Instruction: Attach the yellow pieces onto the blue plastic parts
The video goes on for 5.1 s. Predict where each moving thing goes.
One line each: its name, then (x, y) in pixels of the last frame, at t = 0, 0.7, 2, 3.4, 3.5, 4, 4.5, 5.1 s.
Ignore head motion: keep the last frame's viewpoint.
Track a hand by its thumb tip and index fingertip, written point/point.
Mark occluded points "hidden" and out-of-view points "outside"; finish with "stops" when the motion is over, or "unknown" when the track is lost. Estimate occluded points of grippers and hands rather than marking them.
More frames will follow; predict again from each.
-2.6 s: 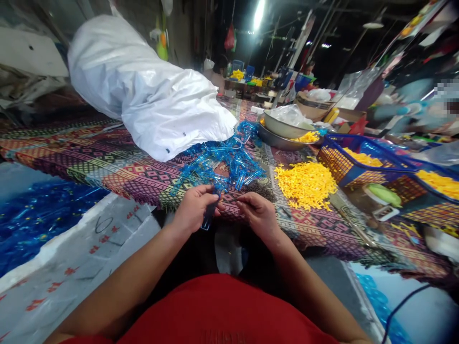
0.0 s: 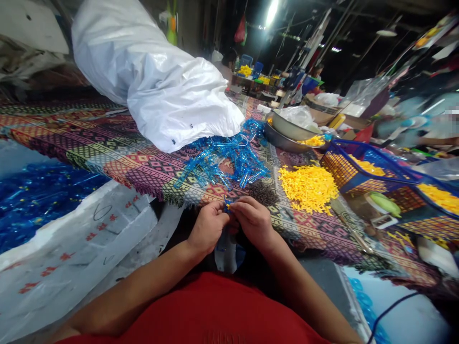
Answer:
small yellow plastic piece: (227, 205) hidden (229, 207) (232, 214) (232, 214) (233, 214) (232, 211) (231, 207)
left hand: (233, 218)/(236, 208) (230, 213)/(233, 212) (229, 207)/(230, 213) (231, 214)/(233, 213) (231, 214)/(234, 214) (232, 214)/(235, 218) (233, 212)/(234, 218) (235, 210)/(236, 215)
right hand: (234, 210)/(227, 209) (233, 213)/(223, 209) (236, 210)/(234, 209) (239, 212)/(237, 215) (239, 212)/(237, 214) (242, 212)/(234, 210) stops

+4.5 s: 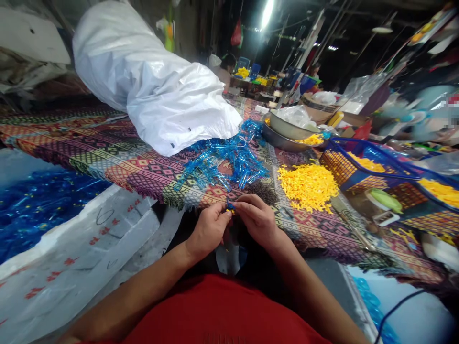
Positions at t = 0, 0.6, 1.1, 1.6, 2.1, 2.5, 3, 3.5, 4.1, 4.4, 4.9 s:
translucent blue plastic part: (229, 207) (230, 206) (227, 214) (217, 206) (215, 209) (212, 229) (210, 226) (213, 229) stops
translucent blue plastic part: hidden hidden hidden hidden hidden hidden (237, 172) (240, 212) (238, 194) (236, 194) (229, 183)
small yellow plastic piece: (231, 212) (230, 208) (231, 207) (225, 208) (220, 208) (216, 209) (214, 208) (217, 211) stops
left hand: (232, 213)/(233, 219) (233, 211)/(235, 216) (234, 208)/(236, 209) (222, 211)/(224, 211) (220, 207)/(221, 210) (217, 209)/(217, 214) (214, 208)/(215, 212) (218, 211)/(218, 215) (224, 214)/(223, 214) (221, 213)/(220, 210) (220, 215)/(219, 211)
right hand: (239, 211)/(230, 207) (240, 214)/(231, 210) (235, 216)/(230, 211) (225, 214)/(220, 215) (222, 211)/(218, 214) (236, 181)/(230, 176) (237, 177)/(233, 169) (244, 199)/(236, 200) (237, 199)/(234, 193) (236, 199)/(236, 191) (226, 177)/(225, 172)

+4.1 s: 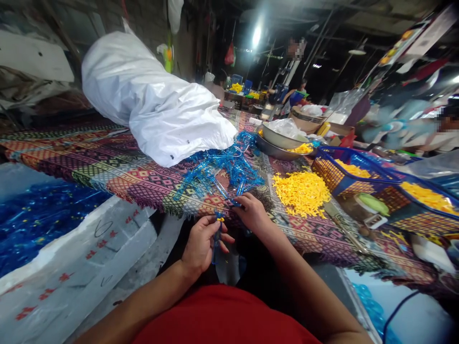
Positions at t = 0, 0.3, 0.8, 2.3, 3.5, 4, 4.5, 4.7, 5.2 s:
translucent blue plastic part: (216, 237) (215, 235) (215, 234) (212, 234) (215, 224) (220, 218) (225, 217) stops
translucent blue plastic part: (235, 202) (234, 202) (227, 191) (240, 187) (234, 219) (234, 219) (234, 215) (233, 215) (230, 214)
small yellow plastic piece: (220, 220) (217, 216) (218, 217) (217, 220) (220, 208) (225, 211) (229, 215) stops
left hand: (222, 221)/(221, 221) (219, 220)/(219, 217) (219, 222)/(218, 218) (217, 223)/(218, 221) (221, 214)/(219, 206) (225, 219)/(224, 208) (231, 222)/(230, 210) (231, 223)/(231, 209) (231, 224)/(236, 220)
right hand: (234, 207)/(232, 201) (234, 207)/(233, 198) (224, 185)/(223, 181) (247, 189)/(245, 185) (231, 212)/(228, 202) (233, 216)/(227, 210) (233, 218)/(230, 214) (233, 219)/(230, 216) (231, 219)/(229, 218)

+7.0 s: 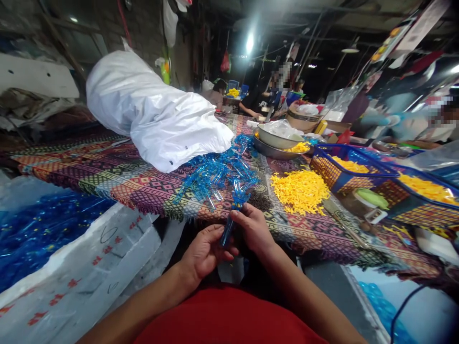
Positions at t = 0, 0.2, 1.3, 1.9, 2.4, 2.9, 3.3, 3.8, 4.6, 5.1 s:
translucent blue plastic part: (230, 223) (233, 220) (227, 228) (225, 227) (221, 231) (219, 205) (218, 210) (226, 213) (231, 217) (228, 219)
translucent blue plastic part: (232, 223) (234, 220) (228, 228) (226, 227) (223, 230) (220, 207) (220, 211) (228, 213) (233, 217) (230, 220)
left hand: (227, 228)/(230, 230) (233, 234)/(234, 245) (230, 237)/(233, 233) (226, 234)/(227, 236) (220, 237)/(216, 234) (221, 211)/(220, 200) (228, 217)/(229, 211) (228, 223)/(230, 219) (229, 228)/(233, 222) (221, 229)/(219, 228)
right hand: (232, 212)/(234, 213) (232, 212)/(233, 211) (225, 216)/(227, 218) (225, 213)/(225, 217) (223, 237)/(219, 227) (235, 216)/(231, 213) (234, 216)/(228, 210) (223, 220)/(219, 209) (230, 222)/(229, 213) (234, 221)/(230, 209)

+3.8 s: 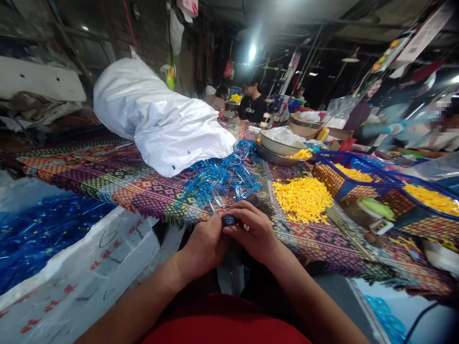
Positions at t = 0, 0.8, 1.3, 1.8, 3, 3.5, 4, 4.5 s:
translucent blue plastic part: (229, 221) (234, 226) (230, 227) (226, 232) (225, 218) (236, 229) (225, 225) (210, 257)
translucent blue plastic part: (230, 221) (236, 226) (232, 228) (227, 233) (227, 219) (238, 230) (227, 226) (211, 258)
left hand: (230, 232)/(233, 227) (232, 237)/(236, 230) (223, 237)/(221, 236) (224, 240)/(220, 235) (234, 227)/(234, 220) (237, 242)/(238, 238) (225, 232)/(226, 235) (230, 245)/(232, 250)
right hand: (226, 229)/(222, 217) (233, 231)/(232, 221) (237, 229)/(232, 217) (231, 237)/(230, 233) (230, 240)/(226, 238) (227, 242)/(227, 218) (228, 229)/(222, 210) (232, 239)/(224, 221)

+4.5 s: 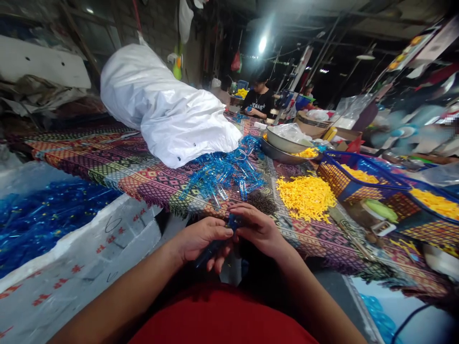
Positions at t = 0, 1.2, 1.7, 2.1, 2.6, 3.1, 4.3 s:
translucent blue plastic part: (214, 246) (229, 230) (228, 235) (224, 230) (80, 209) hidden hidden
translucent blue plastic part: (216, 247) (230, 231) (229, 236) (226, 231) (81, 211) hidden hidden
left hand: (234, 235)/(236, 241) (225, 238)/(224, 243) (228, 243)/(224, 243) (213, 239)/(214, 238) (87, 217)/(91, 220) (98, 197)/(94, 191) (226, 200)/(225, 196)
right hand: (237, 230)/(230, 212) (234, 237)/(227, 218) (232, 239)/(229, 230) (242, 222)/(239, 217) (257, 219)/(250, 211) (255, 219)/(249, 213) (300, 217)/(297, 218)

